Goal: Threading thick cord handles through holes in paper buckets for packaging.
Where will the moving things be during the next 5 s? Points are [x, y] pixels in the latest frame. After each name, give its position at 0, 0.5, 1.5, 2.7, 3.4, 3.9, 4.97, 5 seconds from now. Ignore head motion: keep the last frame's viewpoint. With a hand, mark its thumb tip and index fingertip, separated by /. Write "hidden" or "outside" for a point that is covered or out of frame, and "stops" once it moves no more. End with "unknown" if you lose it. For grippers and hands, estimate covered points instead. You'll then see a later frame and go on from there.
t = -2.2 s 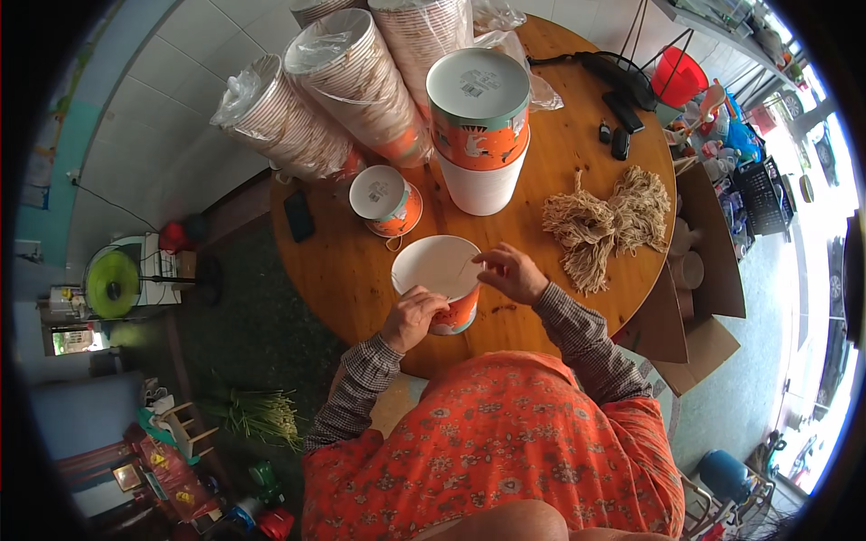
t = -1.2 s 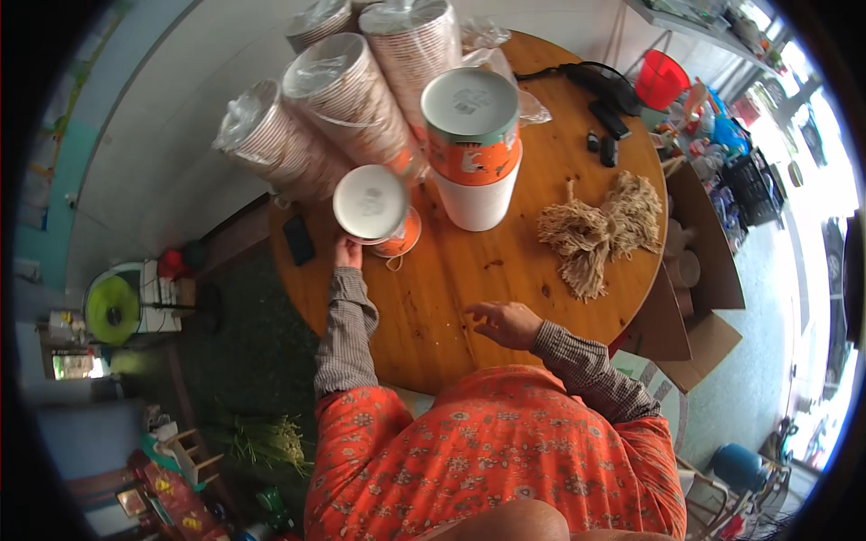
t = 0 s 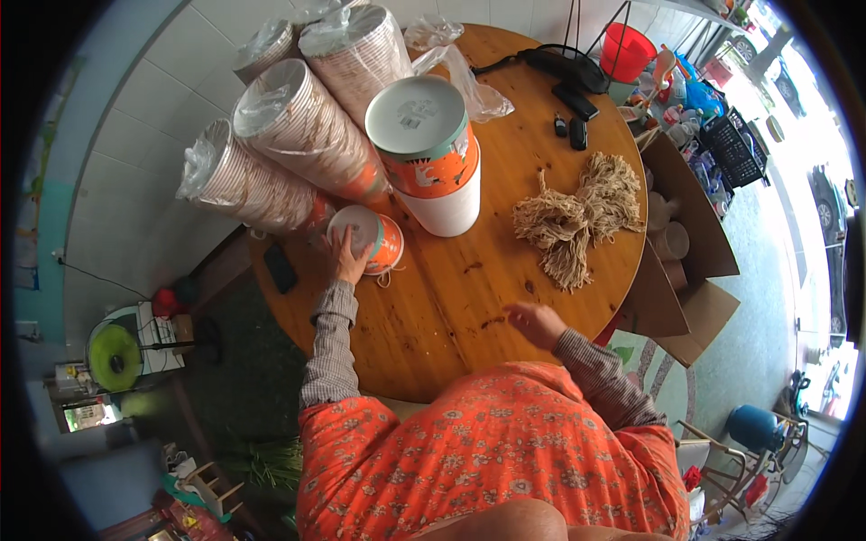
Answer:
orange printed paper bucket: [422, 137] [416, 137] [407, 8] [477, 326] [486, 323] [493, 328] stops
beige cord handle: hidden hidden hidden hidden [549, 270] [534, 324] [523, 346] [523, 346]
left hand: [369, 250]/[347, 227] [434, 231]/[427, 206] [436, 216]/[430, 195] [452, 348]/[449, 332] [453, 347]/[450, 331] [497, 322]/[525, 335] [512, 351]/[511, 350] [513, 351]/[512, 350]
right hand: [509, 318]/[504, 310] [435, 150]/[434, 136] outside [535, 252]/[536, 250] [545, 267]/[545, 264] [541, 317]/[536, 320] [538, 348]/[537, 340] [538, 348]/[537, 339]

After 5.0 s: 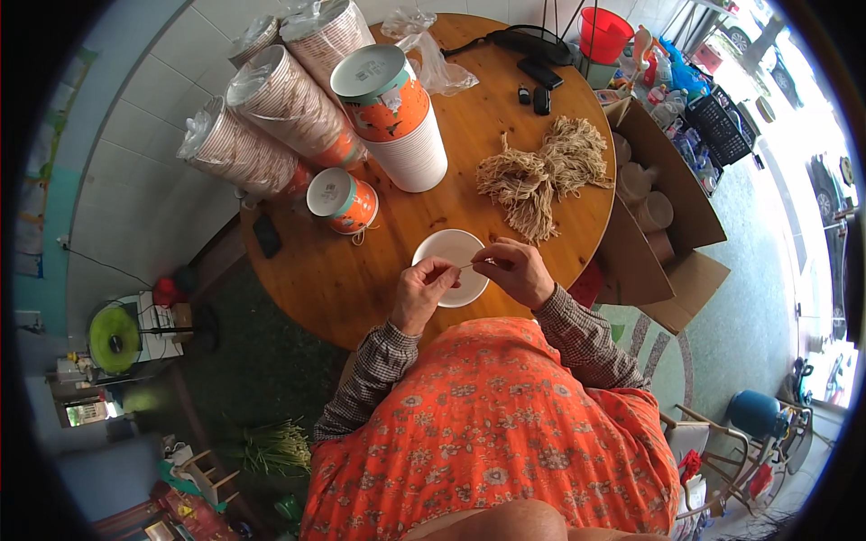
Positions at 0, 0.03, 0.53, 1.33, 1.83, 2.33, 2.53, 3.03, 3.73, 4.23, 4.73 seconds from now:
beige cord handle: [465, 265] [466, 265] [508, 266] [491, 242] [488, 244] [482, 249] [482, 251] [482, 253] [493, 254] [489, 258] [479, 254]
left hand: [454, 269]/[456, 271] [456, 270]/[456, 271] [478, 285]/[471, 269] [478, 231]/[478, 257] [477, 236]/[479, 255] [464, 241]/[472, 259] [464, 242]/[473, 263] [474, 249]/[472, 262] [466, 241]/[484, 257] [483, 262]/[488, 263] [455, 240]/[473, 265]
right hand: [480, 267]/[479, 259] [480, 266]/[479, 259] [515, 245]/[517, 243] [498, 247]/[501, 243] [499, 249]/[501, 244] [496, 252]/[497, 247] [494, 254]/[495, 249] [492, 257]/[493, 252] [503, 249]/[501, 252] [494, 246]/[491, 249] [494, 246]/[491, 250]

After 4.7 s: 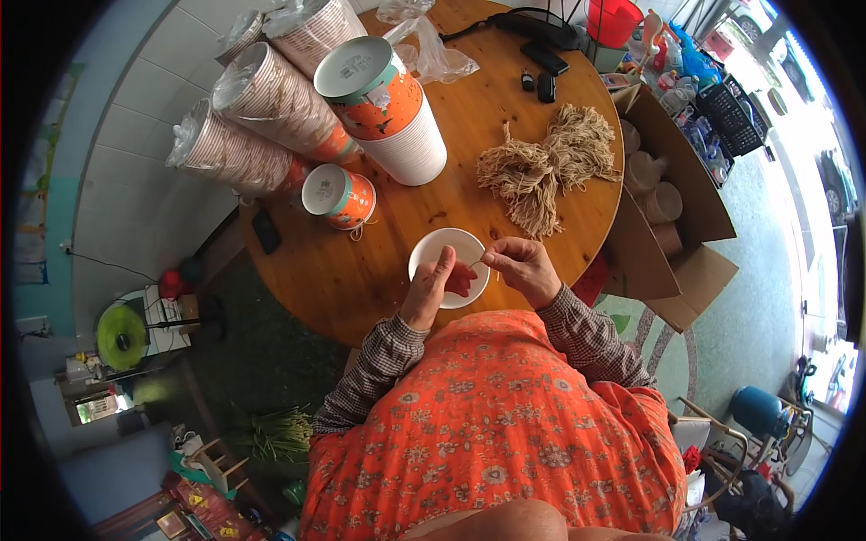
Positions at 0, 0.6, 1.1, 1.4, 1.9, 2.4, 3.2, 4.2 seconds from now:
orange printed paper bucket: [449, 268] [449, 268] [449, 268] [449, 268] [449, 268] [449, 268] [456, 259] [444, 301]
beige cord handle: [474, 262] [473, 264] [475, 265] [477, 268] [476, 267] [495, 271] [480, 241] [430, 232]
left hand: [448, 248]/[468, 272] [465, 263]/[464, 272] [468, 269]/[462, 266] [470, 269]/[465, 267] [468, 269]/[465, 266] [440, 312]/[440, 298] [422, 264]/[423, 257] [401, 285]/[400, 275]
right hand: [489, 254]/[486, 258] [484, 265]/[481, 265] [486, 268]/[484, 266] [485, 268]/[483, 271] [483, 272]/[483, 268] [506, 267]/[508, 267] [492, 244]/[492, 238] [443, 228]/[443, 222]

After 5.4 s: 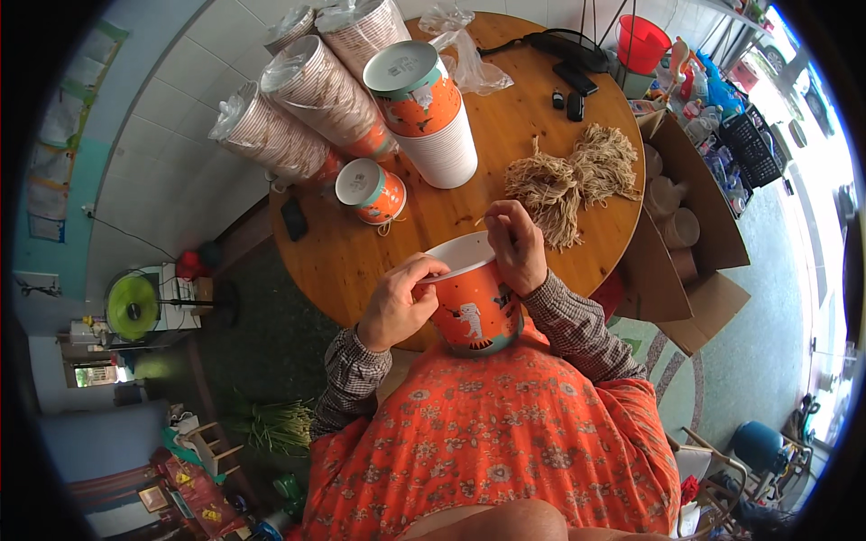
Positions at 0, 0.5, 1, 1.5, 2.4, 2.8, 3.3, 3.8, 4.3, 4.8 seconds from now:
orange printed paper bucket: [472, 293] [472, 287] [470, 285] [464, 278] [440, 263] [434, 263] [447, 263] [443, 260] stops
beige cord handle: [480, 220] [468, 216] [468, 215] [489, 201] [456, 261] [507, 241] [450, 264] [451, 267] [463, 256] [458, 262]
left hand: [433, 286]/[442, 269] [425, 286]/[437, 267] [426, 291]/[429, 278] [430, 273]/[429, 264] [439, 276]/[435, 253] unknown
right hand: [493, 221]/[491, 214] [484, 212]/[483, 206] [480, 215]/[479, 209] [494, 208]/[495, 202] [467, 266]/[468, 256] [466, 271]/[465, 260] [463, 264]/[466, 258] [462, 268]/[463, 262] [467, 261]/[472, 254] [468, 264]/[473, 256]

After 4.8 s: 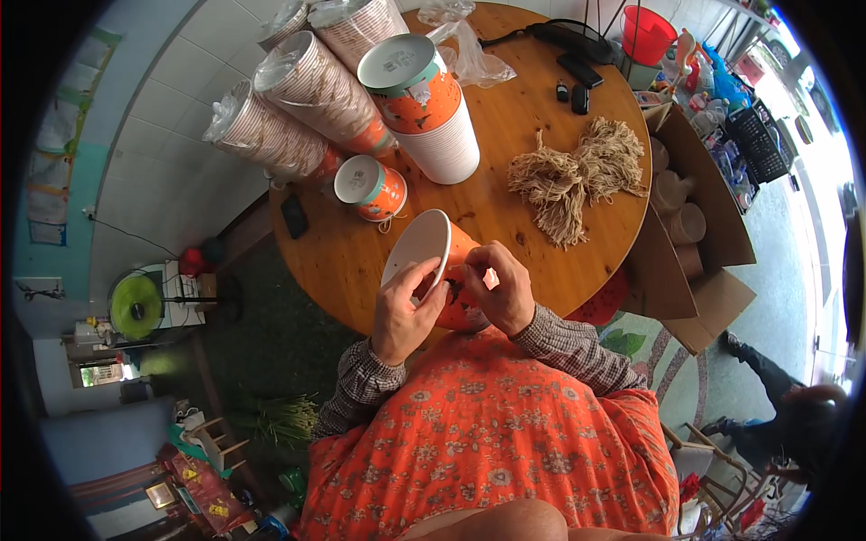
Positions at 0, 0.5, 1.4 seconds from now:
left hand: [444, 284]/[438, 260] [448, 288]/[446, 264] [446, 264]/[446, 266]

